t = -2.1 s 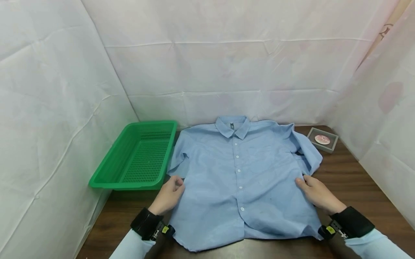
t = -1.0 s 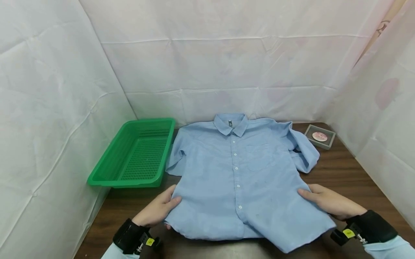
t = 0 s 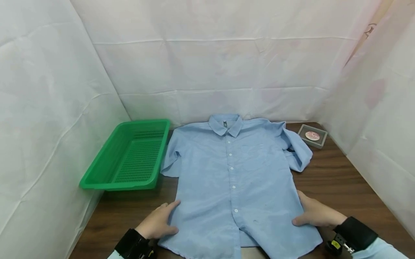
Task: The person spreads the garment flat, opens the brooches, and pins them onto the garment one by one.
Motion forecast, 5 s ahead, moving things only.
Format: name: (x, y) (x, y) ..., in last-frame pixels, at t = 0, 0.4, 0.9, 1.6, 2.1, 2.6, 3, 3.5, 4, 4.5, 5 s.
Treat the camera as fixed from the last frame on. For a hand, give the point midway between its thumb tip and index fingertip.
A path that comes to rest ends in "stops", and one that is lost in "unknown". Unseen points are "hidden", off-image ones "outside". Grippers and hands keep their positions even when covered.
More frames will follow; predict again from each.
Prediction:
left hand: (178, 217) (187, 207) (229, 170) (238, 175) stops
right hand: (294, 205) (296, 195) (301, 176) (296, 167) (323, 155) (346, 157) (347, 152) (309, 181) (337, 179) (338, 189) (358, 171)

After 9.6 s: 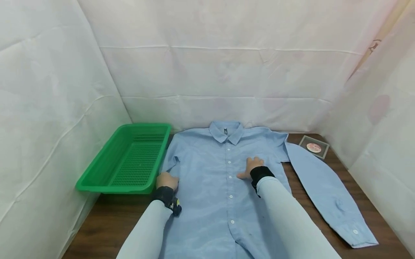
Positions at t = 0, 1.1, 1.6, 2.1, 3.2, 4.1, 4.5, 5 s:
left hand: (172, 182) (173, 148) (164, 128) (154, 105) (160, 168) (140, 159) (143, 153) (129, 109)

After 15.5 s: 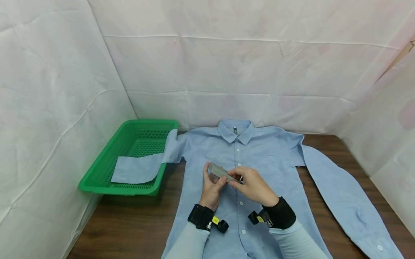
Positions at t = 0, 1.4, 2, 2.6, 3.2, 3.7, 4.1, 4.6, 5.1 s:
gray display case with pink brooch: (223, 173) (223, 173) (221, 170) (226, 162) (228, 164) (228, 164) (230, 165) (233, 167) (240, 172)
left hand: (215, 169) (212, 169) (210, 168) (215, 167) (218, 169) (220, 172) (220, 172) (223, 173) (230, 177)
right hand: (227, 181) (227, 181) (231, 182) (237, 177) (238, 180) (238, 180) (239, 180) (243, 177) (254, 164)

